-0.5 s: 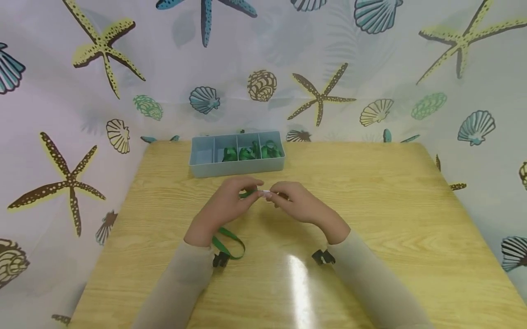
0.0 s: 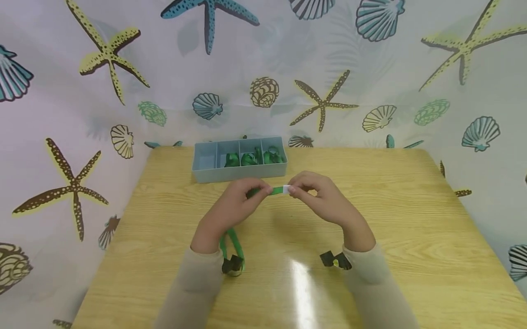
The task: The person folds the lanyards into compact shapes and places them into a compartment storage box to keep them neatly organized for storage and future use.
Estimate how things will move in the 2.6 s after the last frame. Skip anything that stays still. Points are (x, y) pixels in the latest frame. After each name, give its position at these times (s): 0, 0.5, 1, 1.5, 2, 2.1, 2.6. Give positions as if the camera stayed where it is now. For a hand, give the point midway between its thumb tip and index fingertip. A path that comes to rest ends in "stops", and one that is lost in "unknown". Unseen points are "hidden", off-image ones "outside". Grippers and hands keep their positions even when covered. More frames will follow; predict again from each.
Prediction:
green lanyard with white clip: (231, 228) (244, 223) (251, 183) (277, 173) (308, 167) (313, 168) (317, 167)
left hand: (274, 191) (274, 184) (267, 183) (255, 180) (240, 176) stops
right hand: (290, 192) (307, 183) (329, 172) (358, 161) (395, 153) (406, 153) (415, 157)

